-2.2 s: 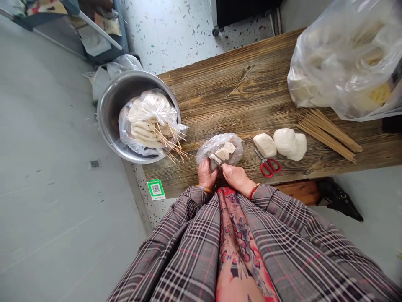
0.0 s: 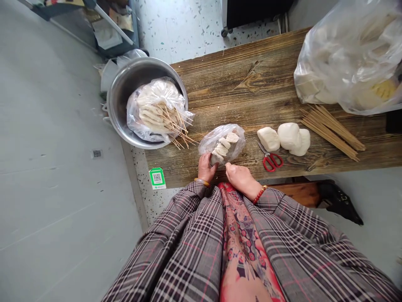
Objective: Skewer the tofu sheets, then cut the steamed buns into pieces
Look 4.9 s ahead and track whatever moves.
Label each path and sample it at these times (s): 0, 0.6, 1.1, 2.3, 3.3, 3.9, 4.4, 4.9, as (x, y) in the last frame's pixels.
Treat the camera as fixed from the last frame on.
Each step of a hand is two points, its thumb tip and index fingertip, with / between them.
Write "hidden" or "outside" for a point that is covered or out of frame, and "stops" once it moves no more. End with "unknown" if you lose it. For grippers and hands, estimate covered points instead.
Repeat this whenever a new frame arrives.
cleaver with pale handle: (221, 163) (218, 160) (214, 153) (219, 156) (217, 160) (213, 156) (213, 148) (251, 142)
left hand: (218, 163)/(214, 155) (217, 163)/(214, 155) (216, 164)/(214, 158) (215, 160)/(209, 153) (215, 158)/(212, 153) (213, 158)/(211, 151) (210, 160)/(206, 155) (210, 148)/(209, 138)
right hand: (228, 169)/(229, 171) (225, 167)/(226, 168) (222, 162)/(223, 162) (229, 166)/(229, 165) (224, 164)/(226, 165) (221, 161)/(222, 162) (223, 157)/(222, 156) (253, 157)/(251, 157)

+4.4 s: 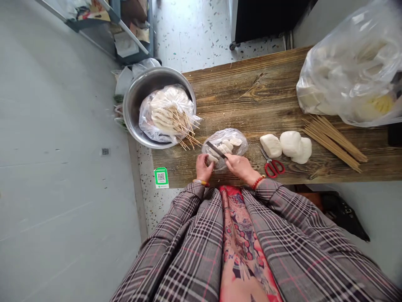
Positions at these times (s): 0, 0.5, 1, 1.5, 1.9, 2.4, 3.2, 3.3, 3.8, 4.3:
cleaver with pale handle: (217, 151) (254, 148) (245, 122) (253, 120) (262, 119) (268, 118) (277, 111) (277, 110) (329, 134) (321, 156)
small clear plastic bag of bun slices: (225, 147) (227, 147) (225, 149) (226, 147) (231, 149) (235, 147) (240, 145) (239, 144) (242, 145) (238, 146)
left hand: (213, 163)/(211, 157) (214, 152)/(214, 141) (208, 152)/(202, 146) (202, 152)/(201, 149) (206, 156)/(208, 150) (218, 148)/(214, 139) (232, 154)/(236, 144) (229, 148)/(229, 136) (234, 148)/(235, 145) (268, 149)/(277, 140)
right hand: (227, 160)/(226, 159) (255, 162)/(254, 162) (248, 143)/(250, 129) (254, 139)/(254, 127) (260, 139)/(260, 130) (266, 138)/(265, 129) (272, 132)/(273, 122) (273, 131)/(273, 120) (316, 152)/(312, 148) (318, 173)/(322, 164)

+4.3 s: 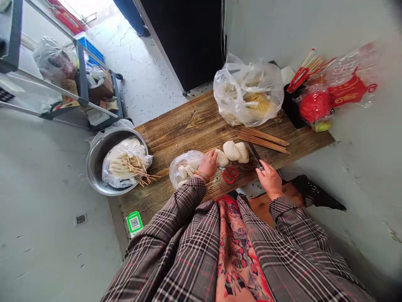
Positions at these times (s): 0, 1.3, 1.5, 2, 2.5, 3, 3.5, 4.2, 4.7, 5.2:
red-handled scissors: (228, 174) (224, 174) (225, 174) (221, 192) (200, 197) (196, 194) (195, 190) (198, 188) stops
white steamed bun: (220, 158) (202, 179) (191, 187) (184, 193) (177, 195) (175, 193) (176, 192) (178, 187) stops
left hand: (217, 163)/(221, 154) (202, 181)/(202, 171) (186, 182)/(192, 175) (184, 187)/(188, 184) (179, 189)/(182, 184) (180, 188)/(183, 183) (181, 187)/(184, 182) (182, 183)/(186, 179) (177, 180)/(186, 177) (182, 182)/(189, 178)
right hand: (259, 169)/(259, 160) (231, 179)/(227, 172) (233, 177)/(230, 172) (224, 194)/(219, 184) (206, 207)/(199, 189) (201, 203)/(195, 185) (199, 201)/(193, 184) (197, 192)/(194, 185) (199, 192)/(196, 184) (197, 195)/(194, 182)

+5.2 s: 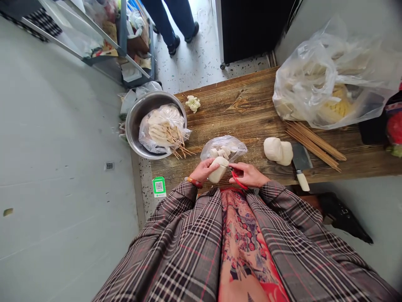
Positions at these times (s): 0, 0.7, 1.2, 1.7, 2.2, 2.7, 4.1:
red-handled scissors: (234, 174) (236, 175) (231, 173) (228, 170) (247, 164) (243, 159) (254, 162)
white steamed bun: (218, 169) (218, 171) (217, 171) (213, 170) (211, 166) (216, 169) (211, 163)
cauliflower skewers: (193, 103) (193, 103) (193, 103) (193, 103) (193, 103) (193, 103) (173, 104)
left hand: (221, 165)/(223, 162) (220, 166)/(223, 163) (220, 167)/(222, 165) (219, 166)/(220, 164) (210, 165)/(213, 158) (214, 163)/(217, 158) (211, 166)/(207, 153)
right hand: (230, 181)/(227, 167) (231, 181)/(227, 168) (225, 178)/(225, 174) (225, 174)/(222, 168) (243, 170)/(246, 158) (250, 164)/(247, 155) (190, 103)/(194, 103)

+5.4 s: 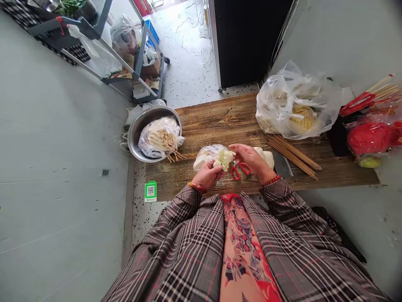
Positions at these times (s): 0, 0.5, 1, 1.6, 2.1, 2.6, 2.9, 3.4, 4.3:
cauliflower skewers: (224, 159) (220, 153) (218, 160) (211, 166) (214, 161) (217, 158) (232, 148) (217, 151) (218, 155)
left hand: (225, 167)/(224, 162) (226, 159)/(223, 156) (209, 157)/(213, 157) (209, 156)/(209, 157) (215, 155)/(213, 157) (218, 156)/(216, 155) (205, 148)/(205, 149) (228, 174)/(230, 168) (220, 155)/(218, 151)
right hand: (234, 149)/(229, 152) (224, 165)/(223, 168) unknown

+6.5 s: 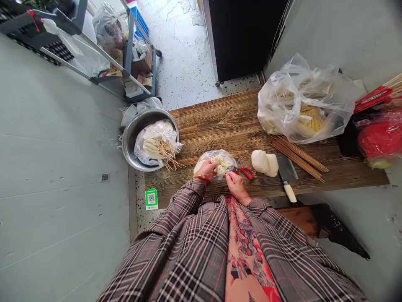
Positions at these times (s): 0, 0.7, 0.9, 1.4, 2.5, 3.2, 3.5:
cauliflower skewers: (221, 165) (221, 166) (221, 167) (220, 167) (220, 169) (228, 175) (227, 168)
right hand: (227, 175)/(224, 179) (227, 177)/(225, 180) (228, 176)/(225, 180) (228, 176)/(225, 180) (225, 179)/(222, 183) (232, 183)/(229, 186) (232, 176)/(229, 179)

